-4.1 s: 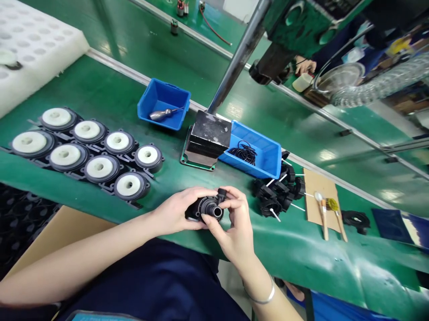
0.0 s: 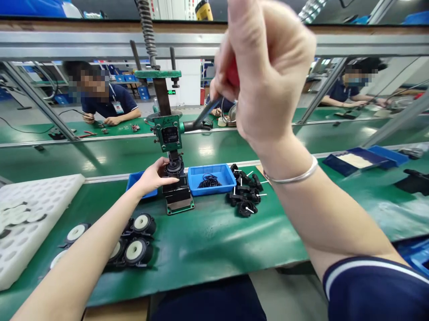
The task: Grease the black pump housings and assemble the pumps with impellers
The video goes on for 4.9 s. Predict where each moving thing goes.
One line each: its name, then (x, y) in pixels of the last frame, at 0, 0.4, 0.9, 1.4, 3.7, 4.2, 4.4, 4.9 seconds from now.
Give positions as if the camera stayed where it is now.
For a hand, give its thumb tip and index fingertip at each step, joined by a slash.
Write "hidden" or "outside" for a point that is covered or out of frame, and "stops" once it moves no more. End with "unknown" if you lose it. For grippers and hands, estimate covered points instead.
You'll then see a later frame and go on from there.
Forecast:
black pump body with white impeller: (172, 177) (173, 176) (173, 176) (190, 238) hidden (414, 190) stops
black pump housing cover with nozzle: (175, 168) (175, 167) (174, 166) (188, 235) hidden (418, 182) stops
black pump housing cover with nozzle: (247, 209) (247, 209) (247, 209) (247, 209) (247, 209) (247, 209) (247, 209) (239, 218)
press lever with red knob: (210, 107) (214, 123) (211, 111) hidden hidden hidden hidden hidden
left hand: (180, 179)/(172, 166) (177, 181)/(173, 165) (180, 179)/(172, 165) (205, 246)/(200, 228) unknown
right hand: (239, 53)/(215, 96) (262, 62)/(226, 90) (256, 49)/(236, 40) (224, 216)/(222, 198) unknown

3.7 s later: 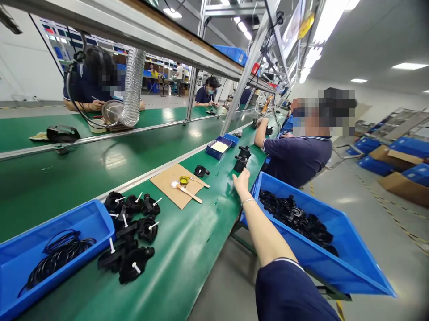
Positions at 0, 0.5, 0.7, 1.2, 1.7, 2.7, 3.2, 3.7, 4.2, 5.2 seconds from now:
black pump housing cover with nozzle: (135, 265) (135, 265) (135, 265) (122, 284) (100, 315) outside outside outside outside outside

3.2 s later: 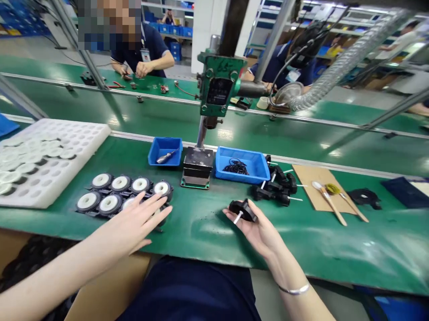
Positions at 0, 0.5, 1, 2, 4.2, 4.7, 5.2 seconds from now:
black pump body with white impeller: (173, 216) (191, 217) (208, 218) (202, 218) (201, 151) stops
black pump housing cover with nozzle: (242, 211) (233, 201) (221, 201) (212, 213) (205, 141) stops
press lever with red knob: (273, 40) (273, 40) hidden hidden hidden hidden (318, 67)
left hand: (147, 228)/(172, 206) (176, 230)/(198, 222) (210, 231)/(207, 195) (210, 229)/(209, 198) (212, 153)/(204, 137) stops
right hand: (246, 199)/(235, 202) (237, 190)/(226, 196) (221, 197)/(220, 194) (208, 217)/(209, 204) unknown

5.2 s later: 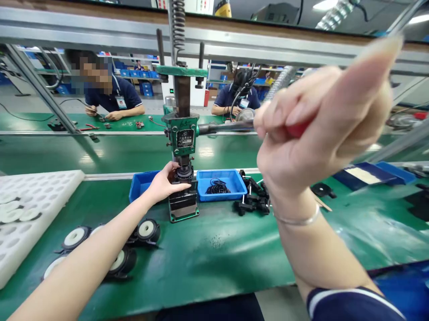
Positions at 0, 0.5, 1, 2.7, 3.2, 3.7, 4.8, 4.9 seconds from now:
black pump body with white impeller: (181, 182) (180, 181) (179, 183) hidden hidden hidden (196, 249) (195, 249)
black pump housing cover with nozzle: (184, 174) (182, 172) (181, 174) hidden hidden hidden (203, 243) (203, 244)
press lever with red knob: (238, 125) (256, 134) hidden hidden hidden hidden hidden hidden

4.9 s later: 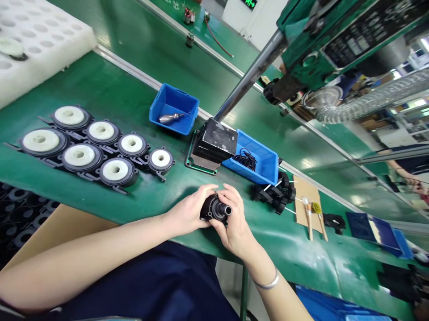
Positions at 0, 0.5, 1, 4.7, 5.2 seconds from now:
black pump body with white impeller: (208, 210) (208, 210) (208, 210) outside hidden
black pump housing cover with nozzle: (219, 210) (218, 209) (219, 209) outside hidden
black pump body with white impeller: (161, 160) (161, 160) (161, 160) hidden (168, 170)
black pump housing cover with nozzle: hidden hidden hidden (302, 218) (287, 213)
left hand: (215, 222)/(219, 188) (217, 225)/(220, 189) (218, 225)/(221, 190) (232, 242)/(244, 233) (162, 172)/(183, 157)
right hand: (212, 221)/(219, 196) (212, 225)/(219, 197) (212, 226)/(218, 197) (296, 223)/(301, 210) (290, 219)/(280, 218)

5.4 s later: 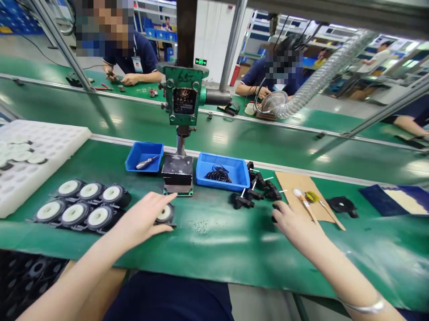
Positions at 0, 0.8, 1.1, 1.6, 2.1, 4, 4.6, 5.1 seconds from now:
black pump body with white impeller: (164, 214) (180, 219) (178, 221) (175, 221) (173, 222) (180, 156) stops
black pump housing cover with nozzle: (278, 214) (194, 198) (180, 203) (179, 212) (180, 214) (184, 147) stops
left hand: (170, 222)/(176, 194) (185, 232)/(177, 196) (185, 233)/(177, 196) (185, 232)/(180, 199) (184, 231)/(181, 201) (186, 161)/(180, 143) (186, 163)/(179, 143) (184, 164)/(178, 144)
right hand: (279, 216)/(275, 219) (195, 192)/(196, 190) (181, 202)/(184, 197) (177, 221)/(178, 207) (178, 220)/(183, 211) unknown

